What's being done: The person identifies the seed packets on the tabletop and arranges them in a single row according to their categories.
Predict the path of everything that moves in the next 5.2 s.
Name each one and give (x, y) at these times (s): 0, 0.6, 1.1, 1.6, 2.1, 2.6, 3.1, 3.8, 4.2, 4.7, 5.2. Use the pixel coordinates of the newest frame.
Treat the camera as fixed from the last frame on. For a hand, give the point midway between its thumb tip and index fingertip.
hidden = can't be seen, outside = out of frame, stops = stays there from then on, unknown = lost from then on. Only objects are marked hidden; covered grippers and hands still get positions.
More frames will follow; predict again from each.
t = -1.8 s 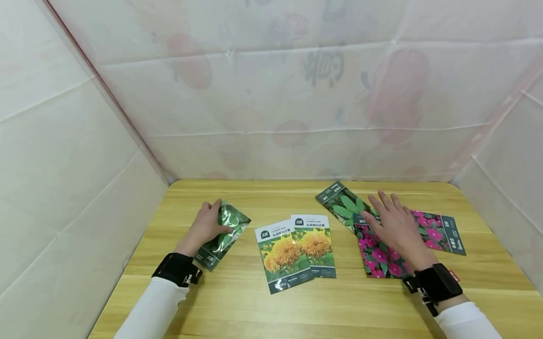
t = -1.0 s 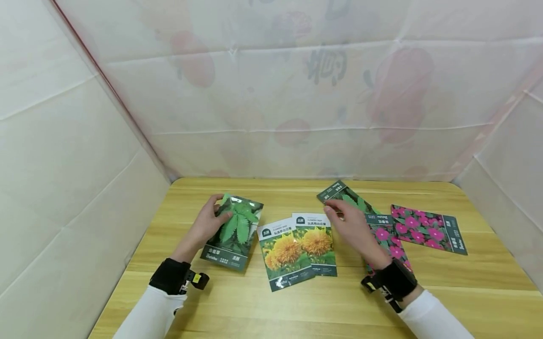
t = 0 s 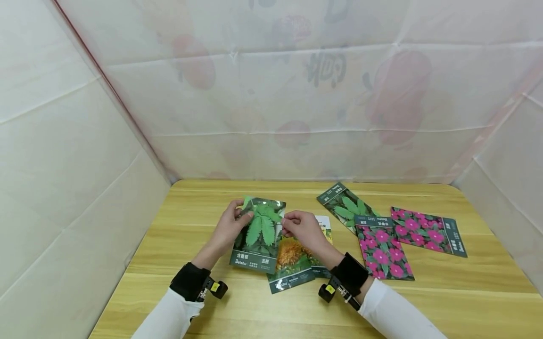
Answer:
green leaf seed packet: (258, 234) (238, 237) (216, 241) (211, 242) stops
sunflower seed packet: (284, 254) (284, 254) (284, 254) (284, 254) (284, 254) (284, 254) (285, 255) (310, 267) stops
sunflower seed packet: (314, 246) (314, 246) (314, 246) (314, 246) (314, 246) (314, 246) (314, 247) (338, 257) stops
left hand: (243, 207) (217, 216) (196, 226) (193, 225) (192, 226) (206, 218) (245, 207) (253, 207) (257, 208) (259, 211) (260, 212)
right hand: (278, 223) (281, 222) (293, 221) (299, 221) (304, 220) (311, 221) (290, 250) (317, 248) (348, 207) (354, 210) (353, 210)

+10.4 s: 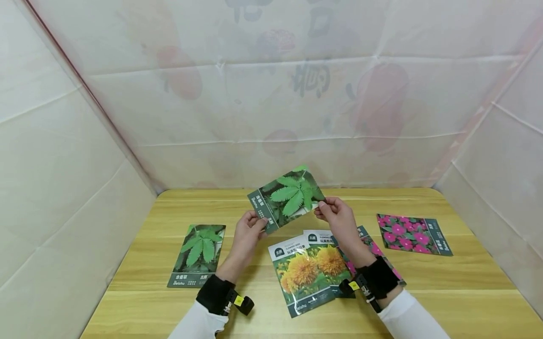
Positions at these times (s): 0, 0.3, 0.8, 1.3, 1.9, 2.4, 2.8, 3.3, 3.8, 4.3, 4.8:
green leaf seed packet: (287, 199) (289, 201) (288, 223) (286, 232) (266, 231) (249, 242) (246, 249) (246, 250) (240, 257) (238, 257) (238, 277)
left hand: (261, 218) (261, 216) (258, 215) (262, 221) (243, 225) (227, 238) (228, 234) (259, 257) (252, 267) (254, 246) (264, 225)
right hand: (319, 204) (320, 203) (316, 207) (310, 211) (314, 211) (315, 213) (314, 214) (312, 215) (310, 215) (304, 235) (302, 260)

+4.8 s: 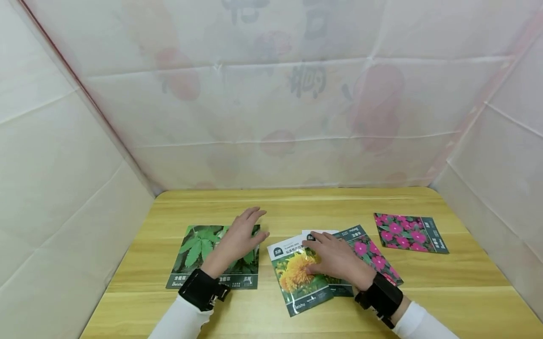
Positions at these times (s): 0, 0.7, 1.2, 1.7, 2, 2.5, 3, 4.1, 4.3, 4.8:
sunflower seed packet: (300, 272) (319, 266) (322, 266) (322, 267) (322, 266) (319, 267) (315, 258) (300, 250) (298, 252) (290, 258)
sunflower seed packet: (328, 262) (342, 260) stops
left hand: (263, 225) (269, 249) (300, 269) (304, 275) (304, 276) (303, 274) (291, 245) (274, 238) (271, 238) (255, 234)
right hand: (301, 259) (321, 255) (321, 233) (324, 235) (323, 235) (322, 237) (324, 227) (315, 235) (313, 239) (305, 246)

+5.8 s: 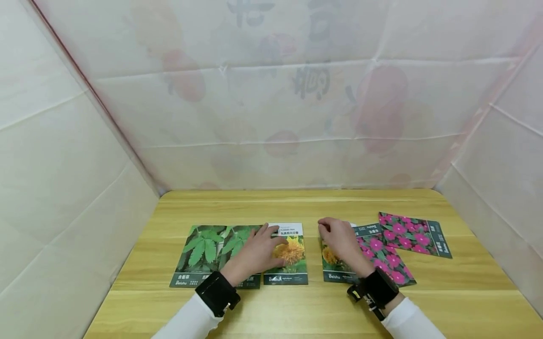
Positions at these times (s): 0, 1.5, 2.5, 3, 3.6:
pink flower seed packet: (380, 255) (381, 254) (392, 255) stops
left hand: (282, 256) (280, 236) (274, 233) (274, 233) (273, 227)
right hand: (316, 226) (347, 233) (336, 232) (334, 230) (332, 224)

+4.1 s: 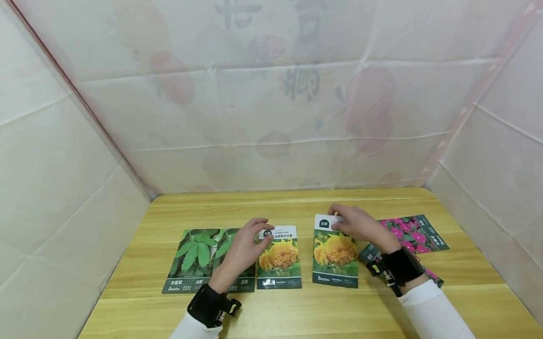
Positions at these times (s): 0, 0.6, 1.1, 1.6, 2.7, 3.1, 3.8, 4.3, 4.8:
sunflower seed packet: (335, 250) (326, 242) (320, 238) (314, 230) (311, 229) (320, 236) (320, 251) (321, 255) (320, 257)
left hand: (269, 235) (294, 240) (297, 246) (291, 240) (288, 237) (276, 230) (257, 228) (253, 228) (252, 228)
right hand: (328, 225) (319, 218) (314, 214) (329, 200) (327, 220) (336, 227) (334, 242) (313, 261) (321, 255)

